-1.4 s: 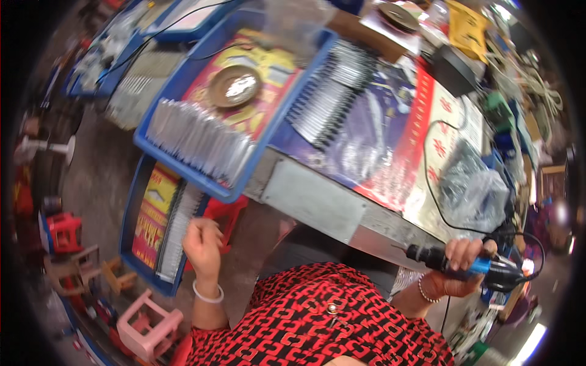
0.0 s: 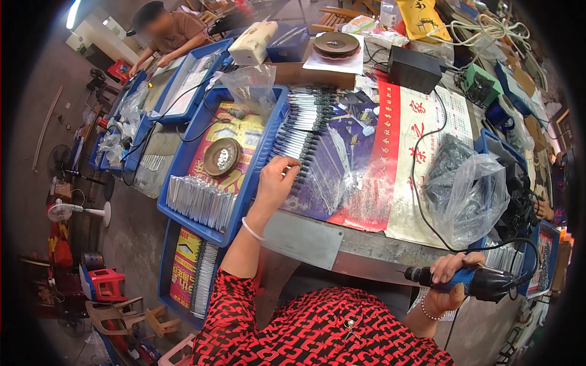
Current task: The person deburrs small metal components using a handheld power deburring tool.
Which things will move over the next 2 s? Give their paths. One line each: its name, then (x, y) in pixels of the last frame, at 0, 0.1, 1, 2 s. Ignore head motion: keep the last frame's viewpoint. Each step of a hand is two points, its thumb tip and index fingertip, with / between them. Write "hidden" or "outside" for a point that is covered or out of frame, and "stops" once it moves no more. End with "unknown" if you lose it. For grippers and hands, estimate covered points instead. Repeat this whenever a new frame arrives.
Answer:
blue and black power deburring tool: (469, 279) (465, 278) (462, 280) (449, 279)
left hand: (297, 169)/(297, 164) (299, 162)/(300, 159) (314, 130)/(314, 127) (340, 251)/(344, 244)
right hand: (460, 286)/(469, 258) (456, 288)/(466, 258) (444, 291)/(455, 260) (429, 290)/(443, 255)

